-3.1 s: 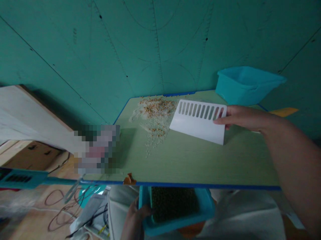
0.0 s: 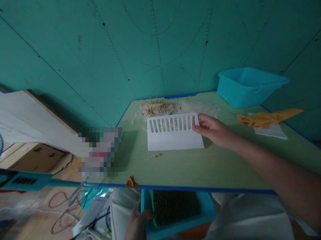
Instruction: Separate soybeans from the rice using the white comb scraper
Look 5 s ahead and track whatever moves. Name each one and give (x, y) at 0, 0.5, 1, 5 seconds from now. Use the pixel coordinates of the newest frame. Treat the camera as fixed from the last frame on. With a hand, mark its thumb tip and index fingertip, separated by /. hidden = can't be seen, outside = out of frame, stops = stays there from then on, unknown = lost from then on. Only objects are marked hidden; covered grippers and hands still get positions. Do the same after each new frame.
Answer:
white comb scraper: (175, 132) (173, 142) (175, 147) (178, 139)
small cluster of soybeans: (159, 155) (158, 165) hidden (159, 163)
right hand: (190, 129)/(191, 127) (189, 136)/(189, 133) (190, 141)/(188, 136) (193, 135)/(190, 132)

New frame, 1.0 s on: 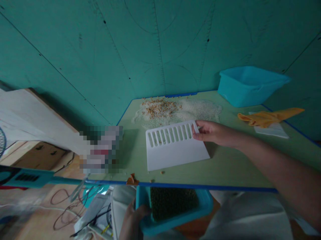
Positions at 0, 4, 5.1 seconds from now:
white comb scraper: (176, 145) (178, 138) (178, 145)
small cluster of soybeans: hidden (160, 160) (158, 173)

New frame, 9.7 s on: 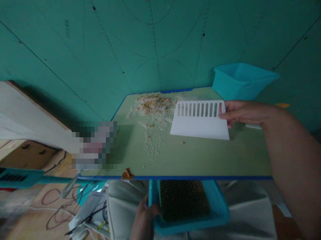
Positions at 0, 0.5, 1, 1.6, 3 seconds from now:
white comb scraper: (200, 119) (195, 130) (193, 129) (179, 147) (127, 173)
teal tub of beans: (187, 203) (184, 203) (189, 203) (195, 204) hidden
single soybean: (184, 143) (186, 160) (191, 170) (201, 181) hidden
right hand: (218, 119)/(210, 113) (216, 131)/(208, 126) (214, 131)/(205, 127) (203, 149)/(199, 146) (143, 177)/(142, 177)

